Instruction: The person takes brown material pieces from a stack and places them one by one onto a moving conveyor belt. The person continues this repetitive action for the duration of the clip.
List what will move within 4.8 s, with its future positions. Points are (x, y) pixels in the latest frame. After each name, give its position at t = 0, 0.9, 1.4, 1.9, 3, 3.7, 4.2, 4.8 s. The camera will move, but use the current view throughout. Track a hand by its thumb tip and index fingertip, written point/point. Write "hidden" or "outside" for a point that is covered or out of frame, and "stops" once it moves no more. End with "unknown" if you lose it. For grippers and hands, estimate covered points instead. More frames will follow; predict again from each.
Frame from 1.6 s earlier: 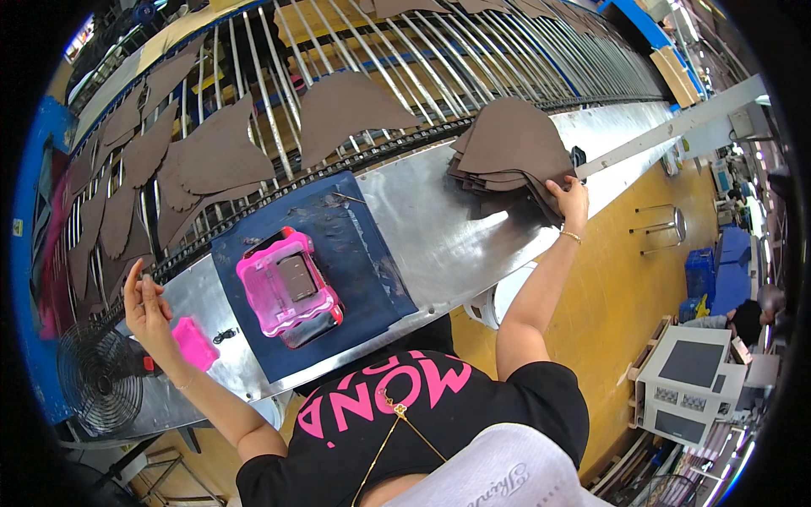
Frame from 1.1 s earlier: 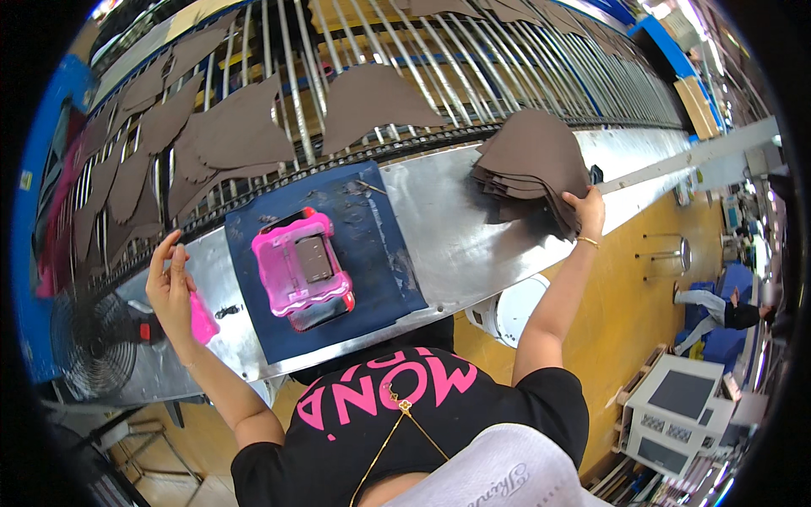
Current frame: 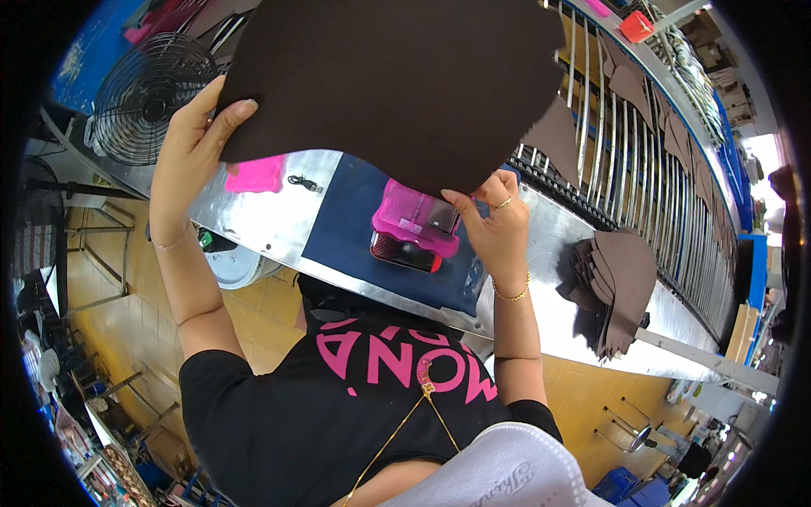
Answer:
brown scalloped material piece: (393, 82) (592, 282) (594, 119) (503, 86) stops
brown scalloped material piece: (627, 279) (627, 279) (627, 279) (627, 279) (632, 156) (412, 97) (536, 238) (643, 218)
left hand: (243, 103)/(249, 84) (480, 223)/(483, 215) (413, 78)/(415, 35) (345, 100)/(342, 59) (421, 120)/(425, 69) (250, 105)/(253, 79) (419, 172)/(425, 164) (611, 118)/(620, 110)
right hand: (448, 196)/(469, 198) (578, 326)/(583, 323) (582, 166)/(589, 164) (554, 143)/(556, 148) (655, 261)/(654, 243) (449, 197)/(454, 184) (532, 279)/(538, 266) (657, 289)/(660, 286)

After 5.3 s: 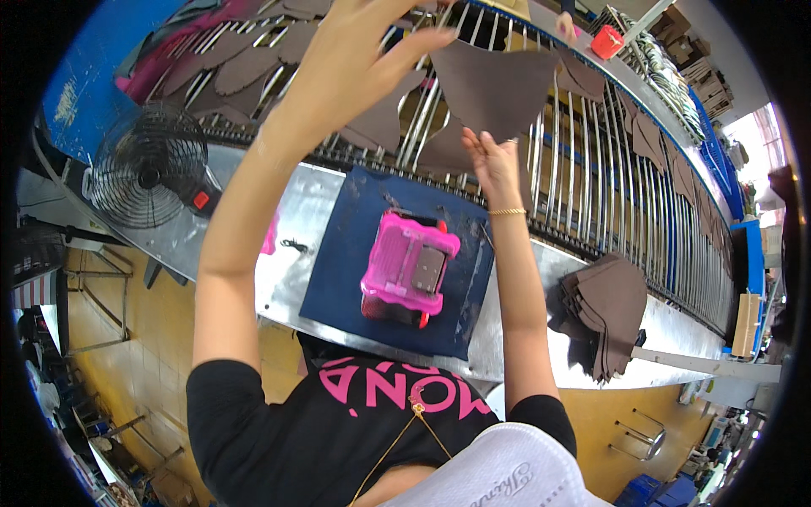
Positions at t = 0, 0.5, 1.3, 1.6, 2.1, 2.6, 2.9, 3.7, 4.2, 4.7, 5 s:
brown scalloped material piece: (494, 89) (439, 73) (418, 72) stops
brown scalloped material piece: (613, 302) (613, 302) (611, 292) (611, 292) (688, 227) (513, 158) (554, 172) (533, 148) (408, 155) (452, 231) (531, 304)
left hand: (435, 34)/outside (266, 173)/(260, 146) (363, 187)/(369, 163) (369, 190)/(376, 169) (443, 228)/(458, 188) (397, 163)/(401, 161) (490, 198)/(494, 166) (389, 84)/(396, 61) (210, 172)/(212, 155) (318, 221)/(319, 217) (411, 260)/(421, 254)
right hand: (482, 131)/(489, 121) (429, 89)/(428, 90) (620, 326)/(631, 332) (618, 325)/(634, 332) (658, 283)/(670, 275) (587, 239)/(606, 202) (552, 211)/(553, 177) (551, 224)/(576, 189) (431, 251)/(441, 241) (493, 288)/(498, 276) (543, 331)/(551, 326)

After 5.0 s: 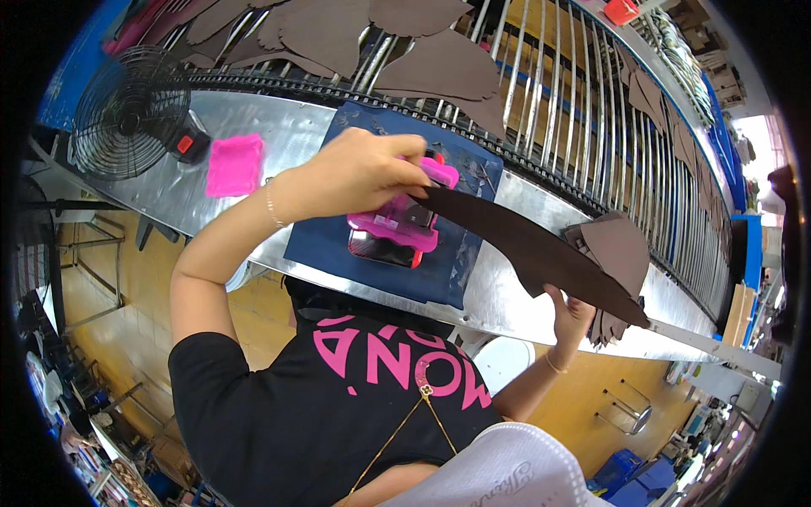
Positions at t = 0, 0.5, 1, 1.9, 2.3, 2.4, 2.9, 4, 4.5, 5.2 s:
brown scalloped material piece: (416, 13) (416, 13) (416, 13) outside outside outside outside stops
brown scalloped material piece: (539, 251) (610, 171) (531, 55) (500, 58) (461, 36) (454, 35) (441, 40) stops
brown scalloped material piece: (617, 253) (617, 253) (617, 253) (617, 253) (617, 253) (617, 253) (617, 253) (639, 165) (415, 66) (559, 254)
left hand: (410, 190)/(422, 184) (624, 93)/(629, 92) outside (381, 6)/(377, 0) outside outside (375, 14)/(352, 13) (402, 92)/(402, 64) (218, 78)/(222, 69) (430, 199)/(435, 193)
right hand: (545, 286)/(553, 281) (645, 267)/(647, 252) (563, 125)/(560, 122) (507, 115)/(509, 112) (464, 76)/(466, 74) (460, 70)/(462, 73) (558, 170)/(555, 173) (645, 263)/(643, 248) (436, 185)/(441, 175) (558, 285)/(564, 280)

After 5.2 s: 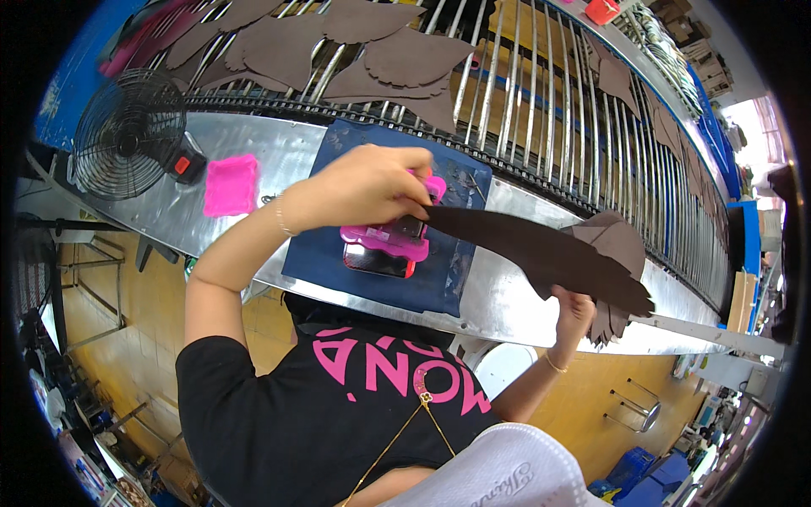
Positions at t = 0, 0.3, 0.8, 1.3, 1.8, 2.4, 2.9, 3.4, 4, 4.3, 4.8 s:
brown scalloped material piece: (551, 256) (595, 246) (471, 64) (424, 73) (401, 59) stops
brown scalloped material piece: (612, 243) (614, 255) (615, 264) (616, 269) (618, 264) (681, 183) (413, 92) (457, 207) (596, 223) (545, 105) (487, 99)
left hand: (419, 210)/(424, 204) (541, 237)/(561, 183) (421, 46)/(422, 34) (375, 51)/(361, 37) (390, 53)/(380, 33) (478, 127)/(487, 64) (219, 87)/(226, 70) (345, 163)/(348, 161) (486, 162)/(493, 145) (358, 84)/(363, 62) (305, 108)/(307, 84)
right hand: (553, 288)/(559, 282) (635, 307)/(637, 300) (622, 303)/(636, 308) (612, 308)/(626, 321) (608, 300)/(622, 315) (657, 268)/(661, 259) (432, 197)/(439, 180) (501, 256)/(497, 242) (617, 266)/(626, 252) (554, 151)/(558, 148) (545, 148)/(549, 156)

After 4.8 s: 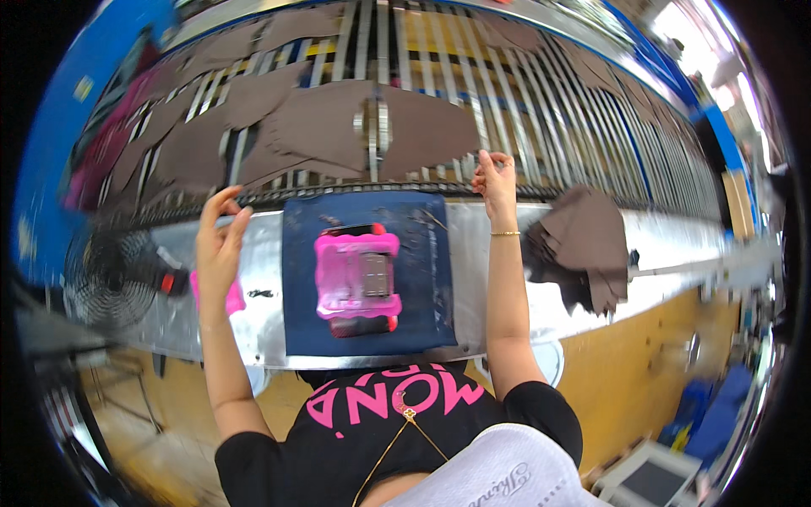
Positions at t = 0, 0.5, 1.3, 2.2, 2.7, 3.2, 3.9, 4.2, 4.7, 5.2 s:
brown scalloped material piece: (593, 234) (593, 236) (604, 149) (339, 219) (527, 253) (449, 184) (407, 109) (406, 116) stops
brown scalloped material piece: hidden hidden hidden (587, 237) (587, 237) (587, 237) (587, 237) (587, 237) (594, 232) (601, 199)
left hand: (248, 212)/(241, 189) (272, 205)/(267, 178) (320, 204)/(307, 154) (229, 258)/(225, 247) (387, 268)/(386, 260) (467, 95)/(462, 86) (335, 97)/(310, 25) (282, 161)/(238, 103) (266, 192)/(231, 154) (305, 208)/(267, 151)
right hand: (485, 153)/(493, 157) (613, 274)/(630, 275) (642, 243)/(642, 227) (421, 267)/(421, 264) (554, 295)/(561, 295) (551, 223)/(568, 186) (427, 141)/(426, 136) (438, 133)/(445, 143) (603, 273)/(617, 280) (606, 243)/(612, 237)

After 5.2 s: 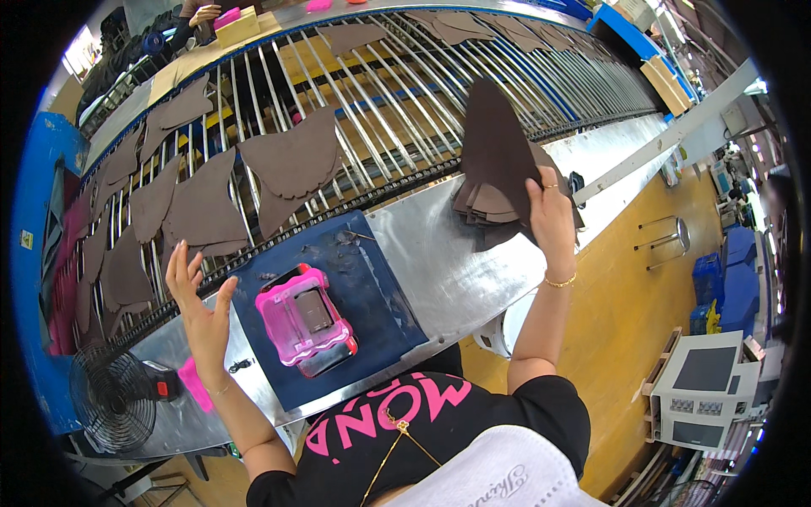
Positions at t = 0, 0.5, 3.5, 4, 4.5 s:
brown scalloped material piece: (501, 146) (233, 209) (284, 179) (284, 179) hidden
brown scalloped material piece: hidden (483, 207) (519, 180) (506, 155) (283, 185)
left hand: (232, 277)/(183, 242) (153, 322)/(159, 310) unknown
right hand: (530, 184)/(535, 175) (325, 268)/(326, 230) (556, 206)/(574, 204) (571, 173)/(573, 166) (424, 175)/(434, 150)

